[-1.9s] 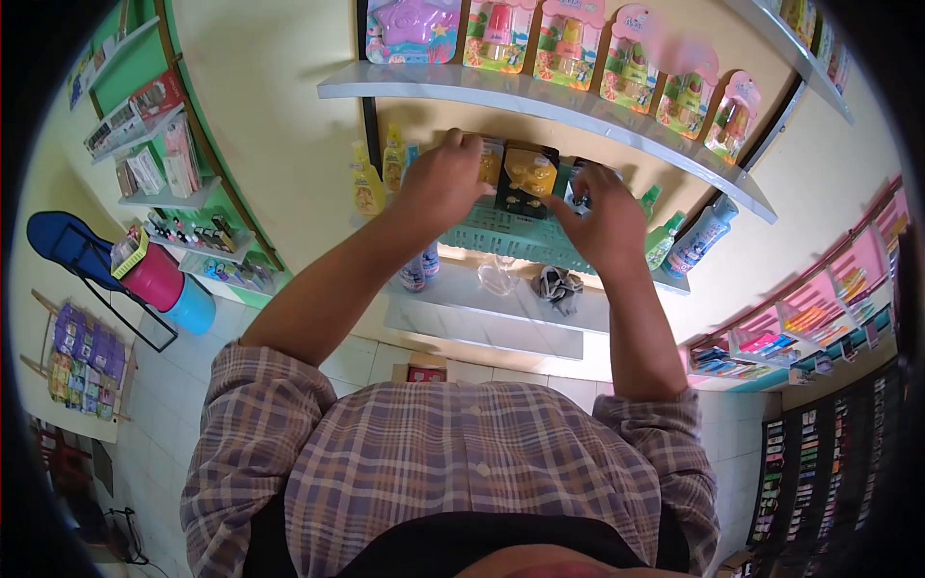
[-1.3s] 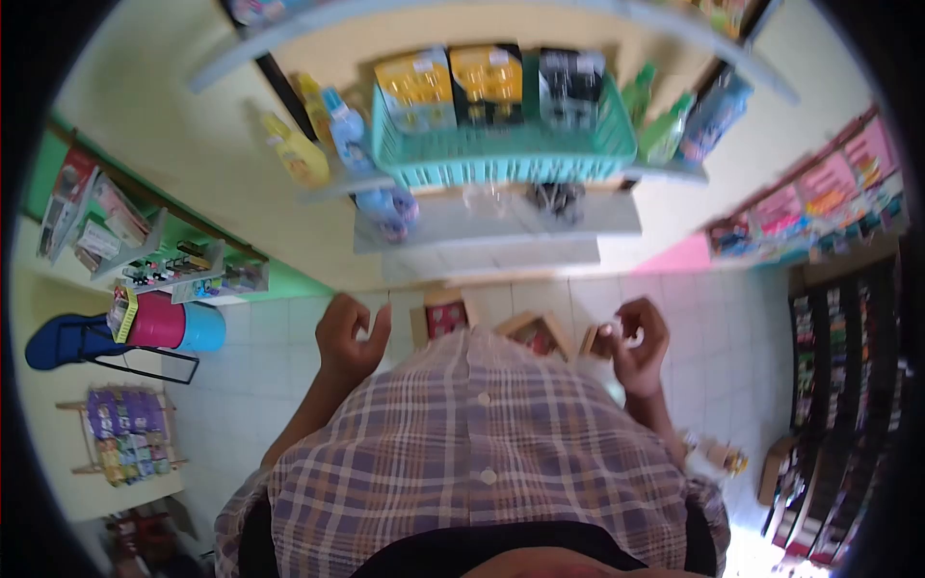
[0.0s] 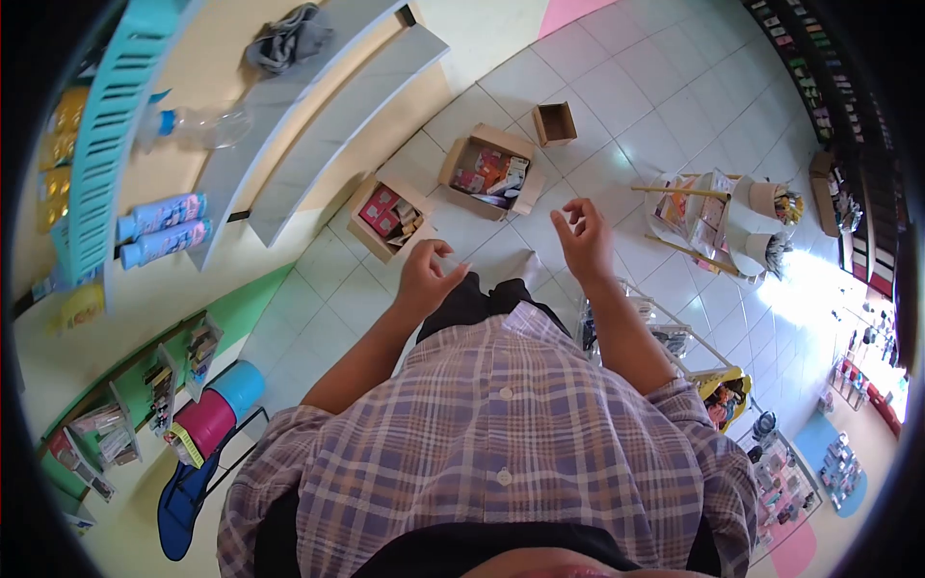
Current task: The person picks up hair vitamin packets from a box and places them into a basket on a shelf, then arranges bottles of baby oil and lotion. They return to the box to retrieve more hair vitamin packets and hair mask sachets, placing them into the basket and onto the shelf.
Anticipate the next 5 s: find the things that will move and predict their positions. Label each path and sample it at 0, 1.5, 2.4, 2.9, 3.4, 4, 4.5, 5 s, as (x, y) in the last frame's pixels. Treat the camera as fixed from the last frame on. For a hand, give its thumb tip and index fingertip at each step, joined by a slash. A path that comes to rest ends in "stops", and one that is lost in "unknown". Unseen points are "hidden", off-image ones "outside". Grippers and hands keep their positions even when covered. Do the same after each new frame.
pink hair vitamin packet: hidden hidden (531, 161) (527, 158) (526, 143) hidden hidden hidden
pink hair vitamin packet: (490, 162) (490, 162) (498, 160) (488, 151) (505, 132) (95, 468) hidden hidden
left hand: (466, 268)/(448, 255) (471, 177)/(470, 174) (487, 166)/(478, 165) (473, 149)/(471, 149) (468, 143)/(470, 144) (191, 316)/(156, 274) unknown
right hand: (554, 216)/(567, 213) (500, 169)/(505, 164) (531, 163)/(533, 164) (523, 161)/(527, 151) (518, 148)/(517, 129) (204, 301)/(193, 219) unknown

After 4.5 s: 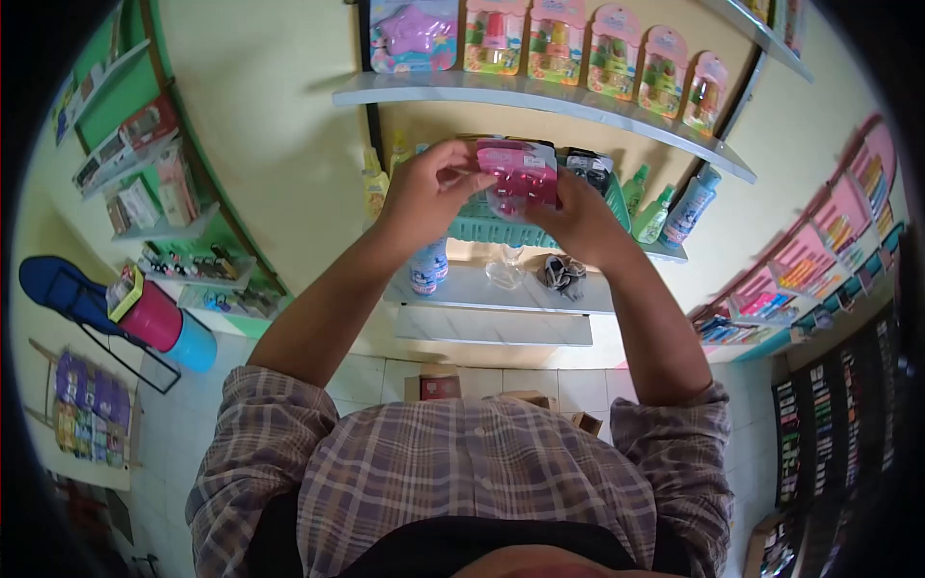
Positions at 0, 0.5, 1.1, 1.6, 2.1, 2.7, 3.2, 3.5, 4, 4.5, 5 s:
pink hair vitamin packet: (516, 178) (492, 179) (486, 179) (489, 190) (485, 190) (480, 192) (489, 196) (489, 194) (476, 187) stops
left hand: (487, 179)/(483, 162) (472, 181)/(463, 152) (466, 184)/(464, 158) (468, 174)/(470, 167) (465, 177)/(471, 159) (460, 191)/(463, 172) (469, 180)/(482, 169) (474, 184)/(484, 172) (511, 209)/(518, 193) (464, 366)/(463, 354) (512, 416)/(516, 407)
right hand: (517, 213)/(523, 186) (496, 209)/(503, 198) (485, 213)/(491, 207) (501, 211)/(500, 204) (500, 210)/(503, 206) (499, 218)/(498, 214) (505, 223)/(498, 212) (503, 221)/(503, 215) (644, 253)/(651, 257) (609, 403)/(610, 408) (620, 484)/(608, 486)

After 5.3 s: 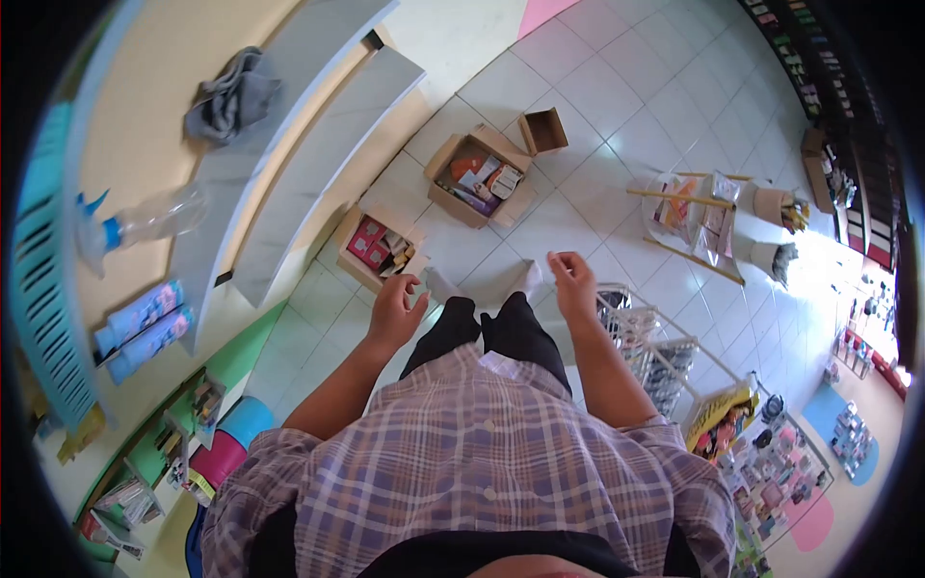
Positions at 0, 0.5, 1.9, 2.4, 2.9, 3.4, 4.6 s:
orange hair vitamin packet: hidden hidden (523, 174) (518, 159) (527, 153) hidden hidden
orange hair vitamin packet: hidden hidden (500, 190) (483, 186) (483, 167) (150, 477) hidden
left hand: (427, 295)/(417, 283) (483, 234)/(476, 219) (500, 200)/(486, 195) (480, 186)/(479, 186) (476, 184)/(466, 164) (200, 568)/(109, 518) unknown
right hand: (549, 255)/(551, 262) (491, 211)/(497, 214) (527, 178)/(532, 169) (515, 170)/(515, 155) (522, 185)/(516, 151) outside/(104, 506) (35, 270)/(39, 206)

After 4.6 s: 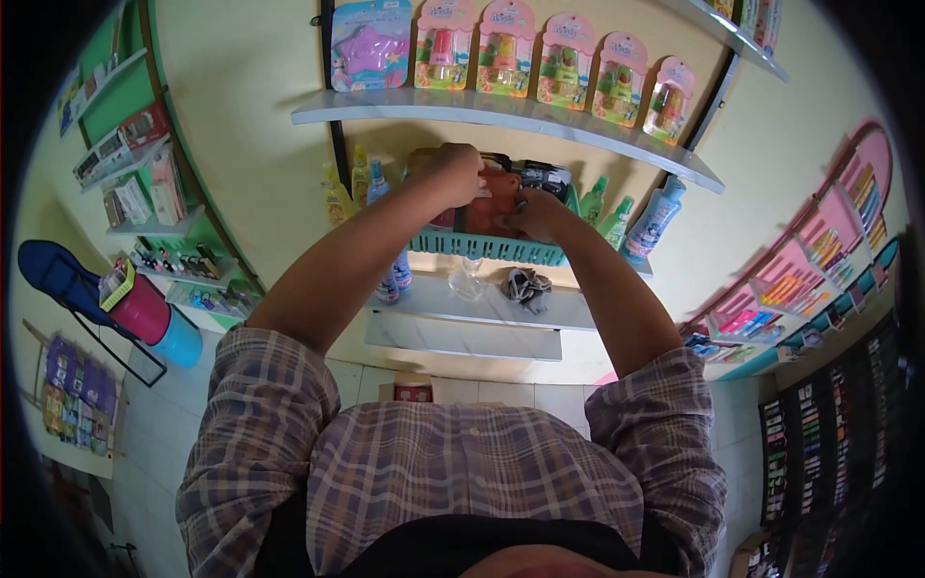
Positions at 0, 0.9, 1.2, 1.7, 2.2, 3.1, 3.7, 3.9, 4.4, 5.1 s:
left hand: (475, 184)/(477, 169) (465, 175)/(476, 178) (464, 166)/(467, 157) (470, 194)/(469, 160) (473, 197)/(471, 164) (465, 172)/(470, 169) (385, 372)/(363, 366) (422, 370)/(398, 368) (451, 450)/(446, 440) (491, 425)/(495, 420)
right hand: (494, 225)/(504, 213) (495, 206)/(497, 215) (491, 222)/(493, 217) (492, 220)/(497, 197) (490, 208)/(502, 222) (493, 224)/(507, 233) (560, 447)/(559, 458) (544, 478)/(540, 488) (527, 518)/(520, 524) (496, 452)/(495, 453)

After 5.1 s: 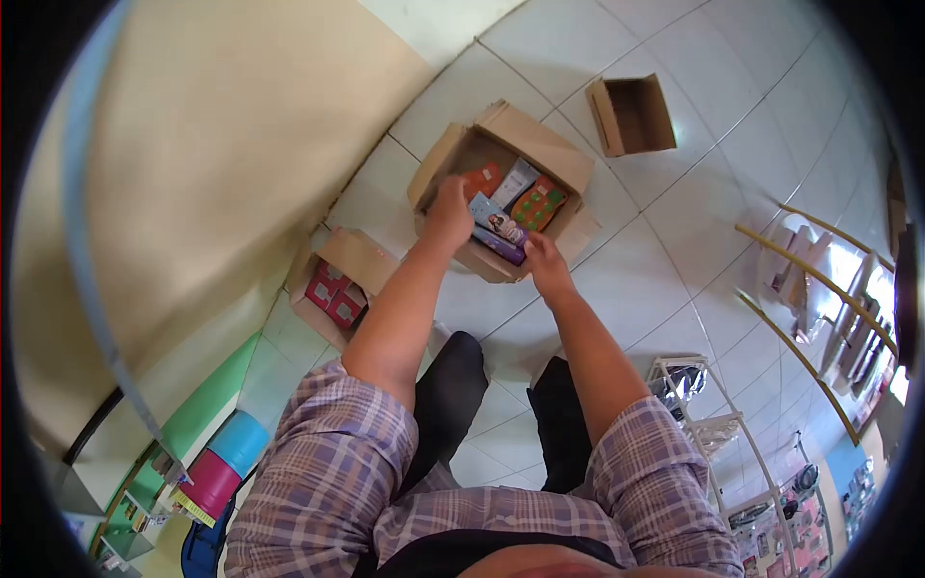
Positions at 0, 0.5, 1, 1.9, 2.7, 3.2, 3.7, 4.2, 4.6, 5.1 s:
orange hair vitamin packet: (480, 181) (478, 197) (460, 296) hidden hidden hidden hidden hidden hidden hidden
blue and purple hair mask sachet: (497, 220) (495, 239) (527, 271) hidden hidden hidden hidden hidden hidden hidden
left hand: (466, 196)/(464, 178) (467, 210)/(458, 202) (453, 332)/(455, 335) unknown
right hand: (525, 240)/(528, 235) (517, 271)/(513, 241) (516, 359)/(523, 323) unknown

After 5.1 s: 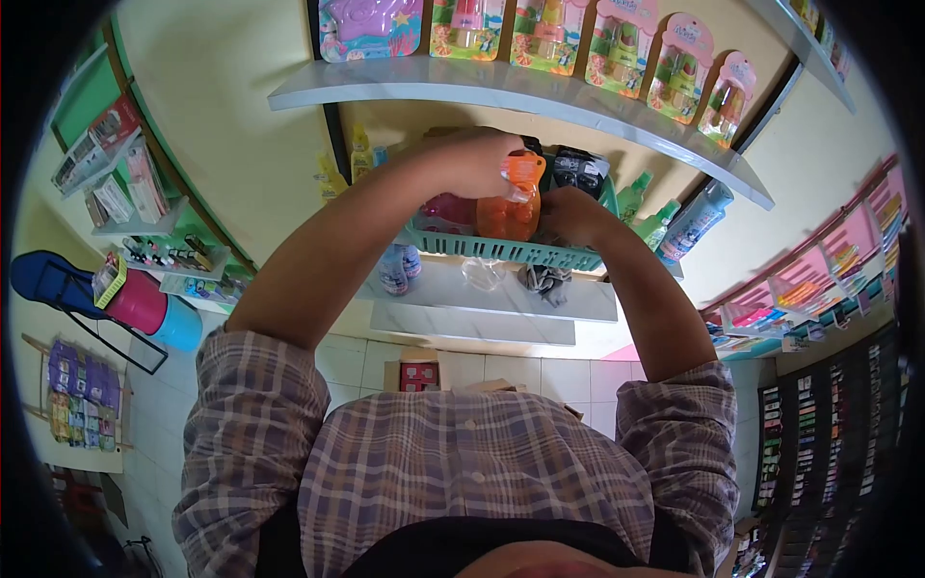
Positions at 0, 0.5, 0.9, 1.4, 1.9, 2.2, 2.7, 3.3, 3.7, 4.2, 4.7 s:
left hand: (523, 196)/(515, 144) (522, 202)/(527, 158) (514, 202)/(519, 164) (498, 176)/(495, 150) (470, 178)/(477, 154) (495, 215)/(480, 207) (504, 210)/(477, 216) (482, 211)/(469, 213) (423, 221)/(424, 209) (374, 345)/(355, 352) (382, 371)/(355, 382)
right hand: (533, 224)/(528, 221) (537, 214)/(529, 206) (538, 213)/(528, 208) (544, 187)/(538, 207) (534, 197)/(540, 198) (534, 197)/(543, 200) (537, 199)/(539, 201) (550, 221)/(550, 229) (548, 233)/(547, 247) (623, 337)/(623, 343) (484, 389)/(488, 381)

